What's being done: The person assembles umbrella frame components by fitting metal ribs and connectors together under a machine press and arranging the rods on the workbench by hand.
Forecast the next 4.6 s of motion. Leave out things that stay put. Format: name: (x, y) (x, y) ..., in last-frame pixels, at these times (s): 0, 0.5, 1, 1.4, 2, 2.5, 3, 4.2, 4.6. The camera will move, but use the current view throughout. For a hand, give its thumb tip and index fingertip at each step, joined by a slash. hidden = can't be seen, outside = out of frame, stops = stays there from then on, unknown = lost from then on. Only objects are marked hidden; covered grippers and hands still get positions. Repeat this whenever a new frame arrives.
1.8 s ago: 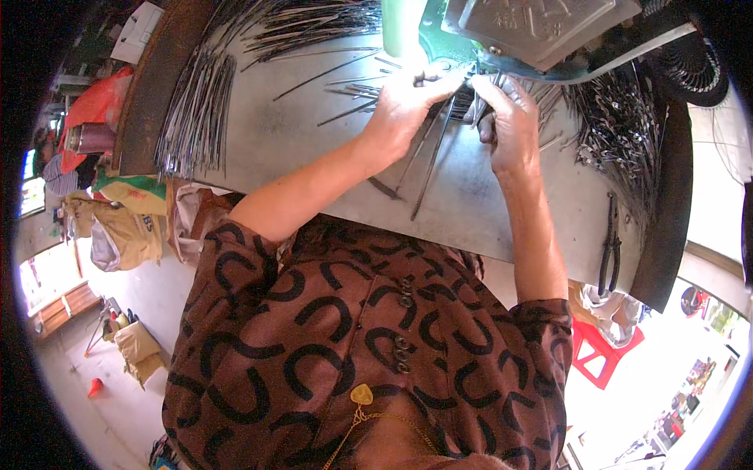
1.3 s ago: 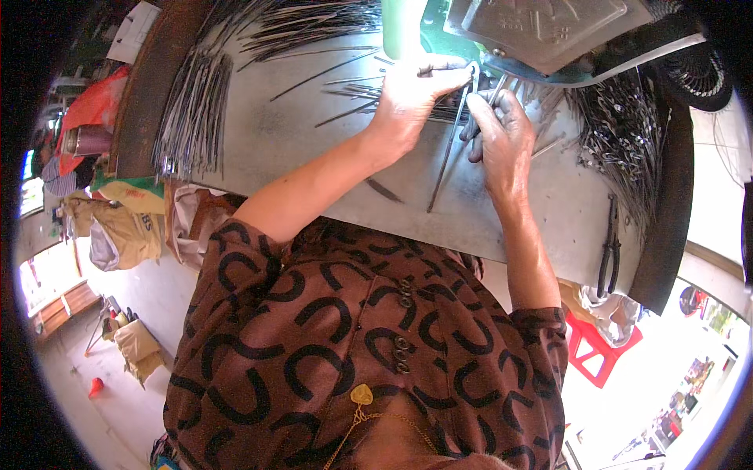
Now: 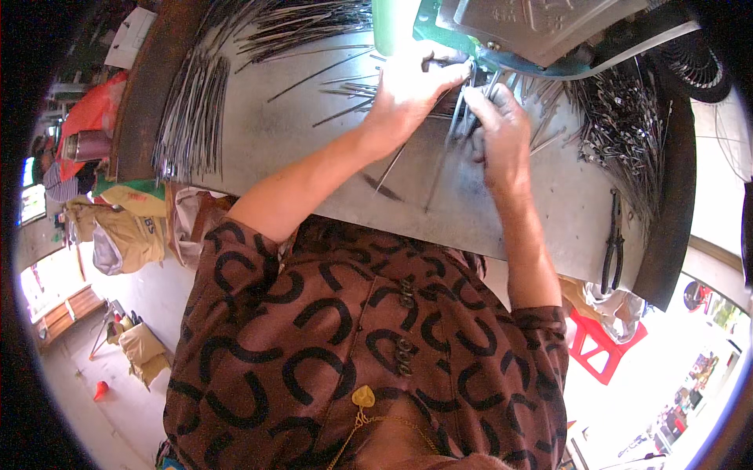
hinged metal umbrella rib assembly: (447, 139) (452, 143) (433, 142) (454, 98) (461, 70) (458, 61) (393, 98) (410, 136) (411, 137)
left hand: (463, 75)/(464, 69) (459, 86)/(457, 68) (443, 132)/(447, 106) (427, 101)/(426, 83) (432, 51)/(427, 46) (414, 44)/(404, 32) (395, 32)/(405, 34) (458, 69)/(461, 58) (461, 72)/(466, 60)
right hand: (478, 91)/(472, 100) (474, 87)/(466, 94) (452, 108)/(449, 94) (501, 97)/(495, 91) (523, 93)/(517, 80) (530, 78)/(515, 70) (606, 161)/(612, 155) (475, 77)/(468, 80) (476, 74)/(467, 77)

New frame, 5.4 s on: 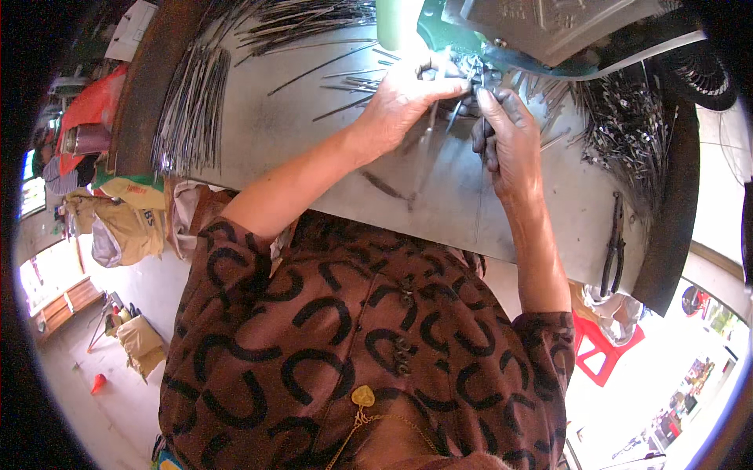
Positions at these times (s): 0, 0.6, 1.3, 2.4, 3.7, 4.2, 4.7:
hinged metal umbrella rib assembly: (435, 139) (442, 139) (460, 139) (454, 144) hidden hidden hidden
thin steel wire: (482, 176) (504, 168) (486, 158) hidden hidden hidden hidden
short metal link: hidden hidden hidden hidden (481, 106) (479, 78) (479, 75)
grooved metal strut: hidden hidden hidden hidden (404, 101) (442, 77) (444, 74)
left hand: (460, 91)/(460, 85) (471, 79)/(464, 75) (475, 76)/(466, 74) (475, 75)/(472, 68) (418, 76)/(423, 70) (460, 64)/(468, 58) (459, 68)/(466, 64)
right hand: (484, 91)/(476, 97) (496, 90)/(487, 90) (490, 87)/(480, 87) (486, 86)/(477, 89) (488, 127)/(488, 114) (481, 92)/(478, 88) (479, 92)/(474, 90)

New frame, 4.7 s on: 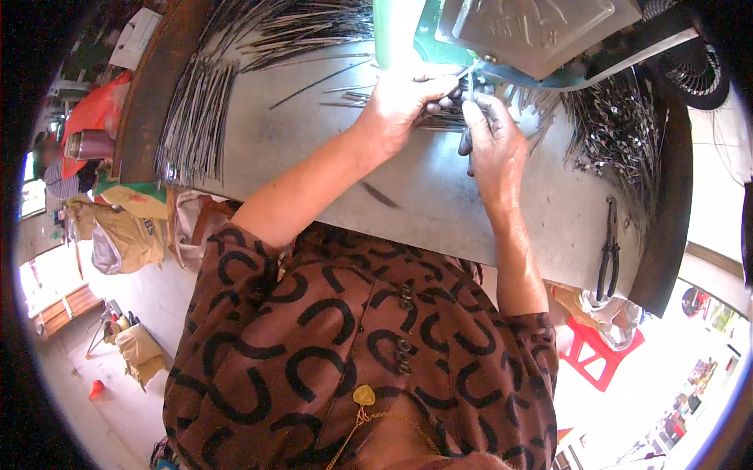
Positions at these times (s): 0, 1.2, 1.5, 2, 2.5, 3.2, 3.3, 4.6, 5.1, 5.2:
long dark metal rib: (319, 81) (319, 81) (350, 102) (407, 145) (403, 149) (408, 150) (407, 156) (434, 152) (449, 148) (447, 148)
short metal link: (471, 89) (453, 201) (452, 141) (468, 110) (466, 110) (465, 111) (462, 113) (470, 115) (467, 123) (466, 123)
grooved metal strut: (438, 89) (464, 211) (476, 149) (485, 111) (483, 110) (483, 108) (482, 111) (491, 109) stops
left hand: (451, 83)/(458, 78) (372, 56)/(370, 43) (391, 57)/(394, 45) (456, 83)/(461, 76) (457, 86)/(465, 75) (457, 89)/(467, 78) (456, 90)/(466, 79) (451, 92)/(451, 84) (462, 85)/(463, 76) (463, 84)/(464, 74)
right hand: (471, 105)/(467, 103) (453, 194)/(454, 180) (452, 155)/(452, 157) (478, 92)/(471, 98) (478, 87)/(469, 93) (473, 86)/(467, 98) (470, 90)/(465, 100) (476, 92)/(471, 97) (473, 106)/(468, 110) (471, 106)/(467, 110)

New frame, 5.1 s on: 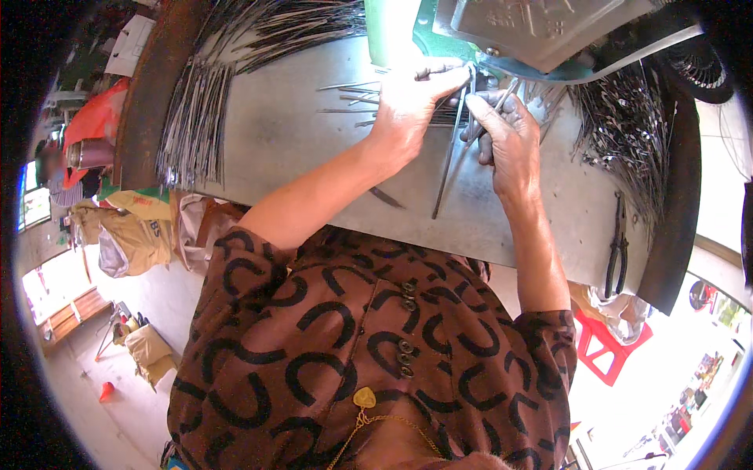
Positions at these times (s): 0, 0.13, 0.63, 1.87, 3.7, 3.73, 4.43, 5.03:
long dark metal rib: (452, 146) (450, 146) (461, 155) (454, 136) (457, 110) (455, 101) (452, 63) (474, 66)
left hand: (464, 78)/(465, 69) (466, 77)/(466, 67) (469, 78)/(464, 69) (450, 148)/(459, 119) (438, 109)/(445, 91) (433, 99)/(436, 84) (428, 55)/(423, 49) (416, 44)/(401, 32)
right hand: (476, 100)/(472, 104) (475, 99)/(470, 104) (478, 94)/(476, 101) (473, 117)/(481, 110) (509, 100)/(492, 99) (515, 97)/(498, 95) (521, 88)/(509, 77) (542, 88)/(525, 79)

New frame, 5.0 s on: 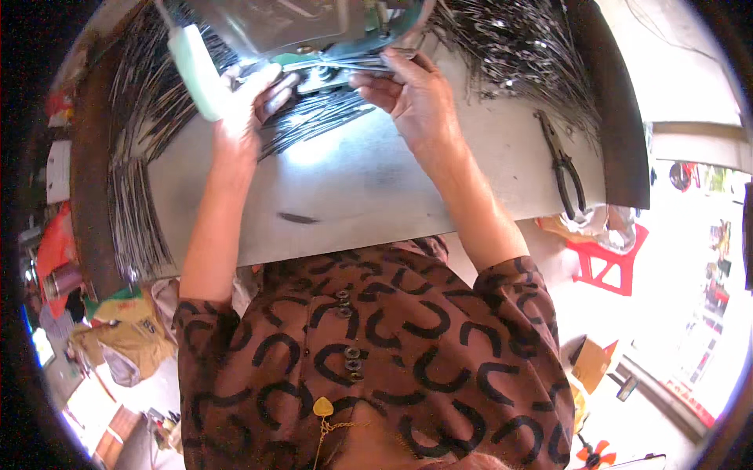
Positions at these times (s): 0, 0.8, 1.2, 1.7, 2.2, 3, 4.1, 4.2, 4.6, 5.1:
long dark metal rib: (329, 63) (295, 155) (296, 152) (300, 151) (300, 147) (301, 151) (339, 158) (341, 156) (343, 142) (349, 143)
left hand: (273, 70)/(261, 64) (289, 79)/(295, 75) (312, 79)/(313, 70) (315, 79)/(317, 68) (313, 76)/(315, 69) (313, 77)/(316, 69) (323, 97)/(321, 92) (327, 91)/(323, 90) (328, 80)/(317, 80) (324, 77)/(321, 75)
right hand: (398, 50)/(383, 50) (452, 91)/(438, 71) (336, 77)/(337, 83) (334, 72)/(330, 79) (331, 69)/(328, 75) (332, 74)/(329, 77) (342, 89)/(341, 96) (342, 90)/(340, 95) (340, 76)/(337, 83) (341, 74)/(338, 81)

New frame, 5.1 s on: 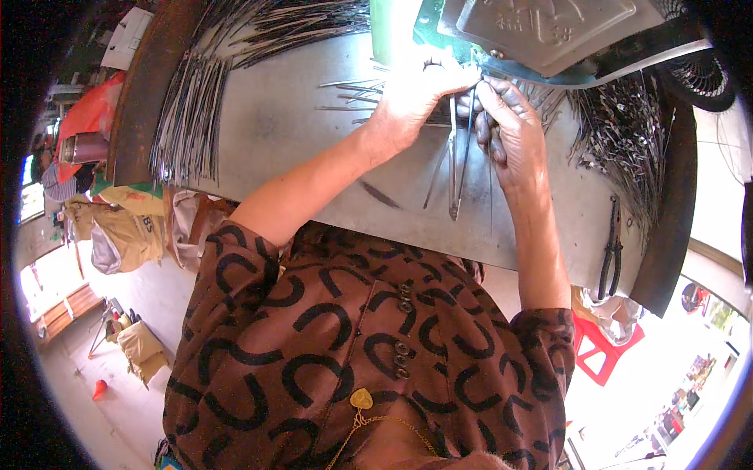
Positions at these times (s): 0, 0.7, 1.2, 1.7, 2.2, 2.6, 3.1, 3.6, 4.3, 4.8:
long dark metal rib: (465, 150) (447, 140) hidden hidden hidden hidden hidden hidden hidden hidden
short metal link: hidden hidden (526, 149) (526, 162) (488, 113) (477, 85) (476, 82) (476, 84) (486, 119) (449, 180)
grooved metal strut: hidden hidden hidden hidden (434, 86) (445, 81) (443, 82) (443, 77) (457, 112) (466, 196)
left hand: (473, 80)/(467, 75) (457, 79)/(452, 67) (368, 106)/(365, 90) (457, 138)/(459, 131) (445, 81)/(458, 74) (460, 76)/(465, 66) (460, 76)/(464, 66) (453, 79)/(455, 67) (459, 107)/(464, 104) (323, 21)/(319, 11)
right hand: (487, 85)/(478, 88) (468, 84)/(456, 87) (534, 142)/(551, 145) (535, 176)/(544, 176) (491, 125)/(486, 117) (483, 98)/(479, 90) (484, 95)/(479, 85) (484, 91)/(477, 94) (503, 122)/(488, 111) (449, 190)/(448, 171)

